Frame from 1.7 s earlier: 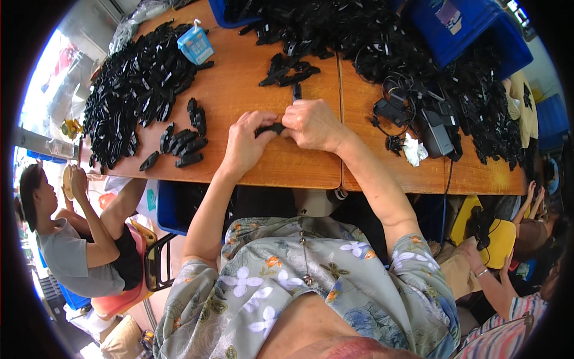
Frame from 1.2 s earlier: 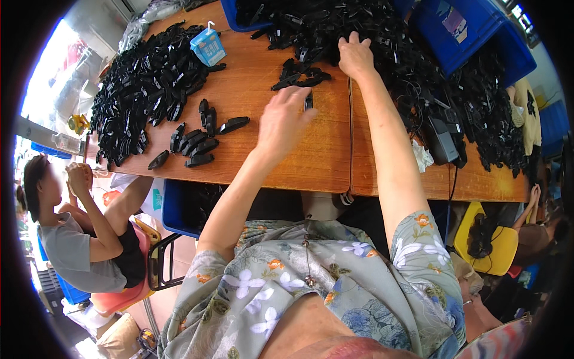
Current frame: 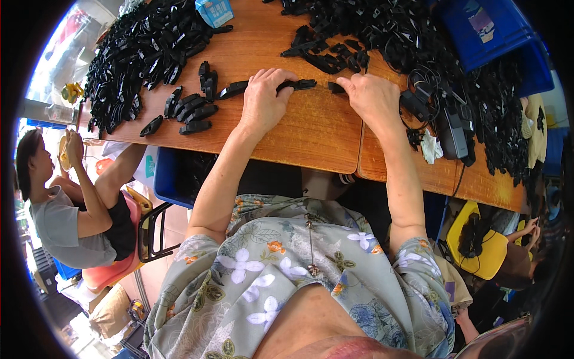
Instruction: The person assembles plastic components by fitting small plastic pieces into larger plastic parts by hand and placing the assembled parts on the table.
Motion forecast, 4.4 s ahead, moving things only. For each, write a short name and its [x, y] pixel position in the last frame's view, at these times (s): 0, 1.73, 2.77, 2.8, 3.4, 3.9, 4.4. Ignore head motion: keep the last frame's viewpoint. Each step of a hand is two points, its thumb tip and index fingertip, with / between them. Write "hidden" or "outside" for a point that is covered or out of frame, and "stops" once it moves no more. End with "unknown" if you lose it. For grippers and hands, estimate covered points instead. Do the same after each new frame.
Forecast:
long black plastic part: [296, 85] [311, 80] [253, 65] stops
left hand: [289, 88]/[291, 77] [298, 79]/[296, 68] [291, 96]/[298, 80] [292, 96]/[299, 79] [296, 97]/[304, 73] [303, 97]/[306, 76] [303, 98]/[304, 80]
right hand: [338, 84]/[355, 93] [317, 81]/[325, 82] [323, 99]/[323, 88] [322, 101]/[321, 89] [313, 99]/[318, 96] [314, 103]/[314, 91] [324, 104]/[324, 94]

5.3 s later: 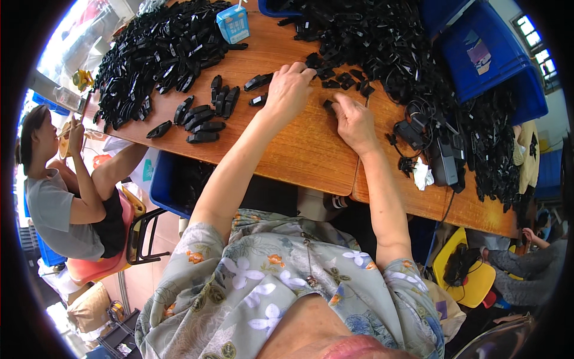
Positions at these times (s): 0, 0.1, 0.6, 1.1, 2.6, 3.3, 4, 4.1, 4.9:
long black plastic part: [312, 63] [309, 64] [305, 112] [307, 114] [296, 104] [263, 99] [257, 100] stops
small black plastic piece: [328, 105] [328, 106] [325, 111] [323, 115] hidden hidden hidden hidden hidden
small black plastic piece: hidden hidden hidden hidden [334, 106] [331, 108] [323, 106] [321, 107] [338, 107]
left hand: [304, 82]/[311, 68] [306, 86]/[311, 75] [301, 115]/[305, 101] [305, 116]/[310, 103] [282, 108]/[288, 90] [247, 103]/[256, 85] [335, 68]/[332, 60] [315, 74]/[314, 67] [307, 115]/[309, 105]
right hand: [332, 104]/[333, 102] [333, 107]/[336, 108] [326, 115]/[329, 106] [324, 121]/[325, 111] [336, 109]/[335, 99] [335, 111]/[334, 108] [325, 113]/[325, 103] [325, 113]/[323, 102] [335, 114]/[339, 104]

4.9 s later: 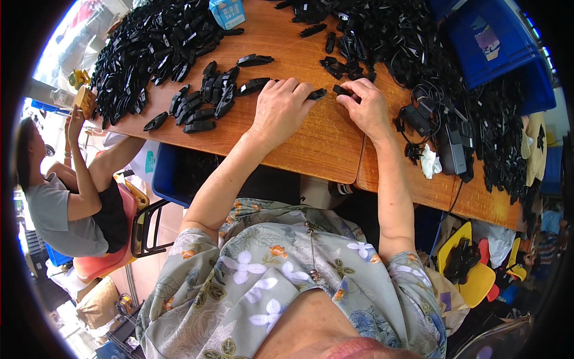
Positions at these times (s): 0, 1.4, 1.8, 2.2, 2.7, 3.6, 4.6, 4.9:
long black plastic part: [314, 94] [325, 123] [263, 100] hidden hidden hidden hidden hidden
long black plastic part: hidden [281, 90] [265, 77] [309, 66] [309, 66] [309, 66] [309, 66] hidden
long black plastic part: [313, 31] [313, 31] [313, 31] [313, 31] [308, 45] [318, 91] [275, 78] [232, 102]
left hand: [308, 100]/[309, 89] [315, 126]/[323, 103] [255, 106]/[260, 80] [286, 53]/[285, 36] [297, 53]/[295, 46] [302, 88]/[318, 79] [265, 79]/[265, 68] [226, 112]/[222, 99]
right hand: [337, 98]/[341, 87] [321, 109]/[321, 99] [278, 87]/[280, 79] [342, 84]/[338, 72] [333, 92]/[338, 87] [334, 84]/[338, 81] [320, 90]/[323, 87] [324, 88]/[325, 86]

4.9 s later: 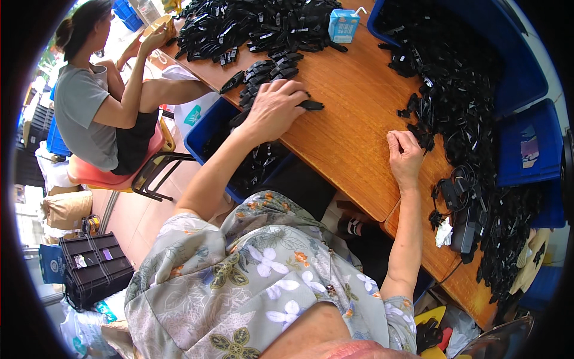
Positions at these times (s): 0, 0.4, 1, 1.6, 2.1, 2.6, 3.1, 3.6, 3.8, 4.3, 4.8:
long black plastic part: [310, 105] [245, 103] hidden hidden hidden hidden hidden hidden hidden hidden hidden
long black plastic part: hidden hidden hidden hidden hidden hidden hidden [335, 100] [338, 109] [348, 120] [349, 127]
left hand: [302, 110]/[304, 97] [240, 111]/[240, 97] [408, 60]/[404, 40] [413, 54]/[407, 42] [380, 34]/[375, 25] [395, 68]/[399, 56] [354, 103]/[360, 91] [330, 108]/[328, 95] [334, 104]/[337, 98] [338, 113]/[351, 116] [338, 125]/[345, 122]
right hand: [389, 134]/[391, 133] [418, 141]/[422, 134] [403, 140]/[411, 133] [392, 135]/[394, 135] [360, 107]/[365, 107] [379, 131]/[383, 133] [368, 131]/[375, 135] [348, 115]/[358, 118] [351, 117]/[363, 118] [358, 126]/[367, 125] [341, 125]/[350, 125]

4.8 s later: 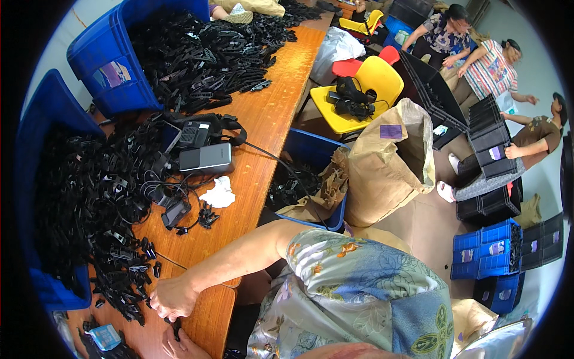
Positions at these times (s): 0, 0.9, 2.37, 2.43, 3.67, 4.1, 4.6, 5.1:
long black plastic part: [176, 328] [175, 345] outside stops
long black plastic part: hidden hidden [171, 316] [174, 321] [177, 338] [171, 349] stops
left hand: [179, 330]/[173, 322] [184, 327]/[164, 322] [178, 328]/[175, 326] [176, 330]/[170, 325] [182, 341]/[169, 336] [160, 296]/[146, 286] [178, 317]/[167, 307] [182, 316]/[165, 309]
right hand: [177, 323]/[172, 313] [185, 307]/[175, 308] [171, 300]/[164, 292] [172, 300]/[164, 293] [165, 275]/[162, 270] [166, 291]/[158, 290] [171, 293]/[165, 288] [184, 300]/[177, 300]

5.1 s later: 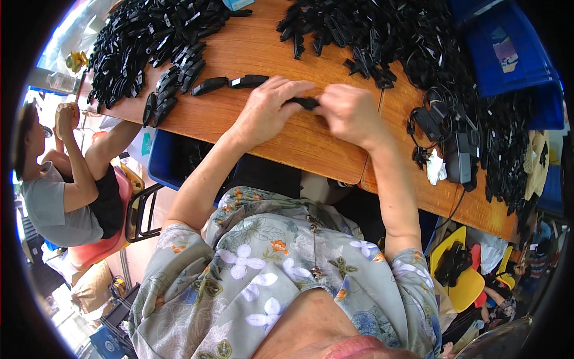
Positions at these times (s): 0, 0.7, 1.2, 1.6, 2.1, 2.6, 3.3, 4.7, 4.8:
long black plastic part: [303, 102] [258, 90] [224, 84] [224, 84] [224, 84] [224, 84] hidden hidden hidden
long black plastic part: hidden [298, 45] [274, 73] [280, 99] [289, 107] [294, 106] [192, 105] stops
small black plastic piece: hidden [320, 82] [320, 82] [316, 95] [307, 109] hidden hidden hidden hidden
small black plastic piece: hidden hidden [307, 78] [307, 78] [307, 78] [307, 78] [322, 79] hidden hidden
left hand: [299, 106]/[309, 85] [257, 61]/[269, 41] [275, 75]/[276, 69] [269, 92]/[281, 79] [283, 112]/[284, 100] [289, 113]/[290, 101] [244, 58]/[245, 39] [294, 107]/[302, 90] [293, 107]/[300, 90]
right hand: [318, 110]/[319, 102] [338, 80]/[337, 65] [341, 85]/[340, 82] [318, 102]/[322, 91] [317, 117]/[318, 109] [305, 115]/[308, 107] [322, 86]/[327, 75] [313, 115]/[313, 104] [310, 115]/[313, 105]

